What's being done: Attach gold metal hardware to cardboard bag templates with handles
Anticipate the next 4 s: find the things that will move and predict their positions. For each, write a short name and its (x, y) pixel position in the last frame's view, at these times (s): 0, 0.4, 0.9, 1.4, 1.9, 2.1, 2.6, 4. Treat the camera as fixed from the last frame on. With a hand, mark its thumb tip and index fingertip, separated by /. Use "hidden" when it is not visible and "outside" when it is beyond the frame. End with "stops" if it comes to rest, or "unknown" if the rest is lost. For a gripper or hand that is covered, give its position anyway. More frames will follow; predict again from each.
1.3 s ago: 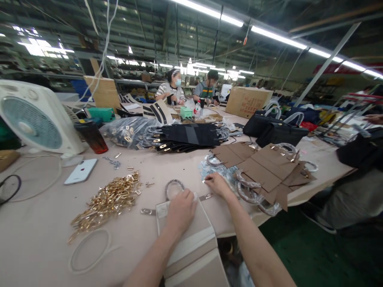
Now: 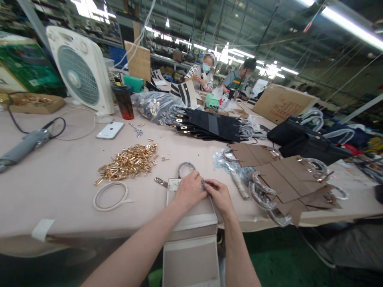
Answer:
beige bag template with handle: (191, 230) (191, 227) (194, 216) (194, 212) (195, 203) (195, 199) (196, 206) (191, 229)
small silver backing plate: hidden hidden hidden hidden hidden hidden (232, 162) (221, 170)
right hand: (205, 185)/(203, 182) (204, 184)/(203, 182) (235, 171)/(231, 169) (229, 171)/(227, 168) (229, 172)/(230, 171) (228, 166)/(231, 169) (230, 167)/(230, 165) (223, 171)/(220, 168)

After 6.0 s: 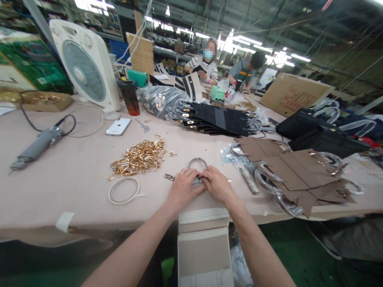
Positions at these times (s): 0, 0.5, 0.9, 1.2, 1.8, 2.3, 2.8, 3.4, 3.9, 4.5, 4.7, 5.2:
beige bag template with handle: (203, 223) (205, 215) (205, 214) (202, 215) (203, 221) (202, 225) (201, 228) (199, 227) (201, 225) (200, 226) (201, 226) (204, 224)
small silver backing plate: hidden hidden (235, 165) (234, 166) (235, 168) (217, 182) (217, 182) (204, 179) (185, 179) (183, 183) (186, 182) hidden
left hand: (204, 185)/(202, 178) (205, 184)/(202, 174) (205, 184)/(202, 174) (204, 186)/(202, 175) (204, 189)/(202, 176) (191, 185)/(193, 175) (188, 188)/(189, 180) (187, 185)/(188, 184) (188, 189)/(190, 179) (187, 188)/(190, 179) (188, 188)/(190, 178) (198, 190)/(207, 183)
right hand: (202, 178)/(197, 179) (238, 165)/(235, 160) (234, 165)/(234, 165) (235, 166)/(234, 166) (235, 170)/(233, 169) (219, 182)/(217, 181) (217, 184)/(216, 180) (203, 181)/(202, 177) (187, 181)/(185, 178) (188, 181)/(184, 178) (191, 182)/(188, 177) (223, 184)/(221, 180)

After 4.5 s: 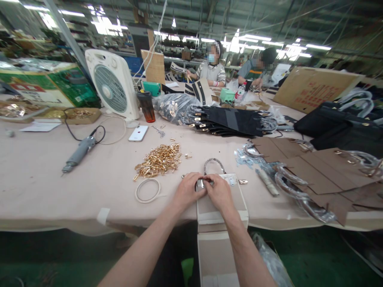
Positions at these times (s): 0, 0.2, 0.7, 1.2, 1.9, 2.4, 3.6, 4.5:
tape-wrapped metal pressing rod: (267, 182) (267, 182) (267, 182) (267, 182) (263, 180) (250, 185) hidden (236, 168)
left hand: (206, 188)/(208, 179) (207, 188)/(208, 178) (216, 190)/(226, 183) (232, 192)/(235, 184) (232, 191)/(235, 184) (231, 192)/(235, 182) (232, 192)/(230, 178) (234, 192)/(230, 177)
right hand: (206, 181)/(202, 178) (210, 182)/(207, 178) (242, 184)/(239, 180) (241, 185)/(237, 180) (271, 176)/(266, 169) (267, 177)/(259, 184) unknown

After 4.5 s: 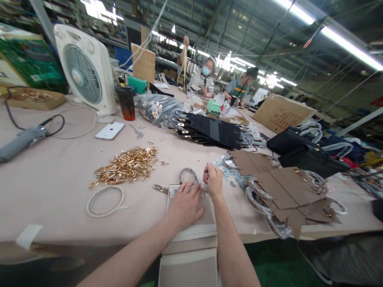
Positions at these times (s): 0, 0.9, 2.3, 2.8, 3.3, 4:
tape-wrapped metal pressing rod: (210, 182) (219, 186) (216, 205) (210, 197) (204, 198) (198, 192)
left hand: (206, 207)/(204, 190) (205, 208)/(204, 190) (191, 197)/(194, 193) (191, 198)/(194, 194) (190, 196)/(195, 191) (191, 196)/(193, 194)
right hand: (208, 164)/(206, 173) (222, 174)/(215, 184) (220, 193)/(214, 201) (218, 186)/(211, 196) (213, 188)/(206, 197) (199, 181)/(194, 190)

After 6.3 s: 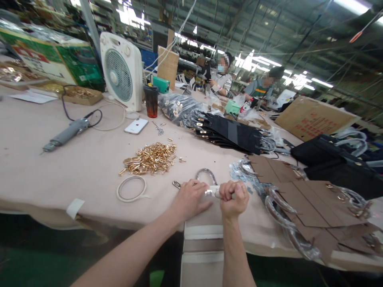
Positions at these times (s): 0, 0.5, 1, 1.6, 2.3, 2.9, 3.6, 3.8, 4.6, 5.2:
tape-wrapped metal pressing rod: (228, 195) (217, 196) (215, 190) (211, 186) (213, 189) (218, 191) (225, 205) (220, 204) (212, 200) (202, 198)
left hand: (210, 204)/(212, 190) (209, 203)/(210, 195) (209, 203)/(211, 188) (210, 203)/(209, 188) (210, 201)/(210, 189) (211, 202)/(210, 189) (210, 202)/(209, 185) (203, 205)/(204, 182) (190, 194)/(196, 185) (191, 192)/(196, 186)
right hand: (234, 184)/(229, 194) (219, 186)/(216, 196) (218, 178)/(215, 189) (211, 168)/(209, 179) (213, 178)/(212, 190) (216, 182)/(214, 194) (242, 194)/(230, 203) (239, 191)/(225, 199) (228, 188)/(219, 197) (207, 188)/(200, 197)

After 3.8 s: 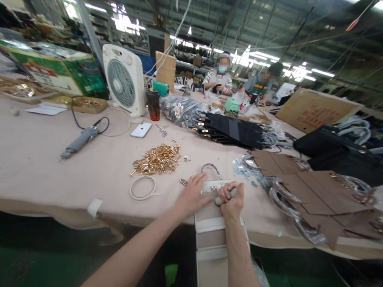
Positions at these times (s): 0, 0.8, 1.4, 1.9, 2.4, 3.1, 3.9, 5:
beige bag template with handle: (219, 232) (217, 231) (217, 229) (217, 229) (217, 229) (218, 230) (220, 228) (219, 219)
tape-wrapped metal pressing rod: (226, 196) (219, 192) (209, 191) (206, 184) (203, 179) (208, 183) (258, 192) hidden
left hand: (210, 198)/(209, 177) (198, 189)/(202, 181) (198, 188)/(202, 182) (201, 196)/(202, 184) (202, 195)/(202, 186) (203, 199)/(204, 187) (203, 196)/(205, 181) (114, 229)/(111, 223)
right hand: (243, 183)/(231, 191) (233, 180)/(224, 189) (213, 182)/(207, 190) (214, 169)/(208, 177) (205, 163)/(202, 171) (210, 172)/(209, 182) (255, 178)/(253, 186) unknown

